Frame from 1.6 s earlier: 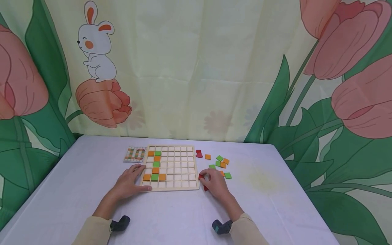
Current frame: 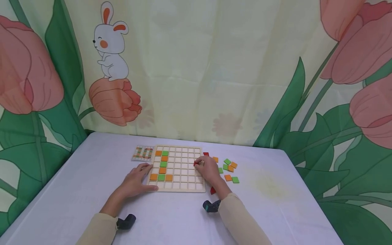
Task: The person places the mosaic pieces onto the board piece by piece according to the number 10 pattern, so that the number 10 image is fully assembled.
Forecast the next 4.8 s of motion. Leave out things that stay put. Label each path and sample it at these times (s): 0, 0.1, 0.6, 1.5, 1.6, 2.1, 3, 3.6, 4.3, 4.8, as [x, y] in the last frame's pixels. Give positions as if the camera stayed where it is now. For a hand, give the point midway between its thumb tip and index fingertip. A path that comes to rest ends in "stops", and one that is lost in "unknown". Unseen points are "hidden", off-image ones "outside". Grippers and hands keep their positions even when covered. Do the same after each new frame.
red quarter-circle tile: [195, 164] [196, 163] [194, 157] [190, 155] stops
orange square tile: [216, 159] [216, 159] [216, 159] [216, 159] [216, 159] [216, 159] [215, 160] [215, 159] [212, 160] [205, 158]
right hand: [196, 164] [197, 163] [196, 159] [192, 157] [192, 157] [194, 158] [213, 161] [216, 161] [215, 161] [206, 159]

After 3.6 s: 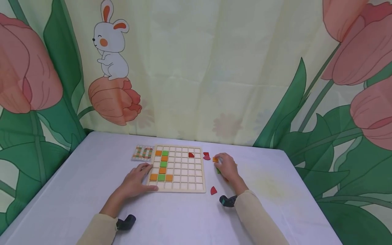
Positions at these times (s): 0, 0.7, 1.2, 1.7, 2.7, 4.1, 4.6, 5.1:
orange square tile: [215, 159] [213, 160] [206, 158] [197, 158] [187, 155] stops
right hand: [217, 161] [215, 161] [207, 159] [198, 159] [189, 156] [197, 156] [207, 158] [209, 159]

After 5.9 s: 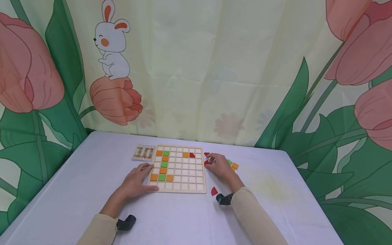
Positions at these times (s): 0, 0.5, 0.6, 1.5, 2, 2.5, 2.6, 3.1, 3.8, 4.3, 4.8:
red quarter-circle tile: [207, 163] [207, 164] [207, 164] [208, 164] [199, 161] [187, 159] [185, 158] [180, 155] stops
right hand: [207, 162] [207, 166] [207, 166] [209, 165] [201, 162] [191, 160] [188, 160] [183, 156] [181, 156] [183, 156] [192, 156]

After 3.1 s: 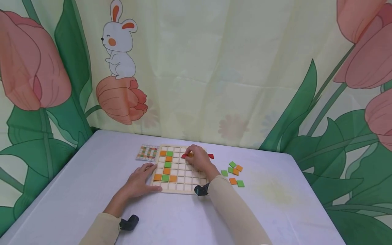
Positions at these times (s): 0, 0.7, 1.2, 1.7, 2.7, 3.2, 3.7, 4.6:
green square tile: [224, 173] [224, 173] [224, 173] [224, 173] [224, 173] [224, 173] [224, 172] [209, 167]
right hand: [187, 157] [185, 157] [187, 157] [196, 158] [219, 169] [229, 173] [226, 173] [211, 168]

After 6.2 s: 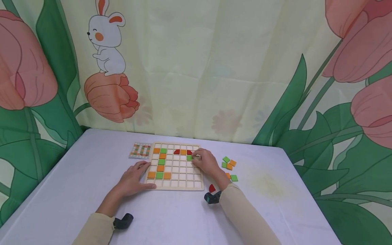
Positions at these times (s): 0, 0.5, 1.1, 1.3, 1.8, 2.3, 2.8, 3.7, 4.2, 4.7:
green square tile: [224, 165] [224, 165] [224, 165] [224, 165] [224, 165] [223, 165] [217, 165] [198, 161] [191, 160] [182, 159]
right hand: [193, 159] [202, 160] [217, 162] [222, 164] [226, 166] [226, 166] [219, 165] [199, 161] [193, 160] [184, 160]

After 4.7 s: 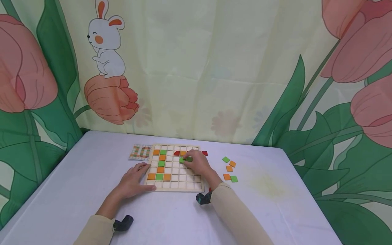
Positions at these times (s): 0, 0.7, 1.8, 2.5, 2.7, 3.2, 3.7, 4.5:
orange square tile: [227, 177] [227, 177] [227, 177] hidden hidden hidden [226, 177] [214, 173]
right hand: [184, 162] [179, 161] [189, 163] [208, 167] [213, 168] [224, 175] [228, 178] [215, 173]

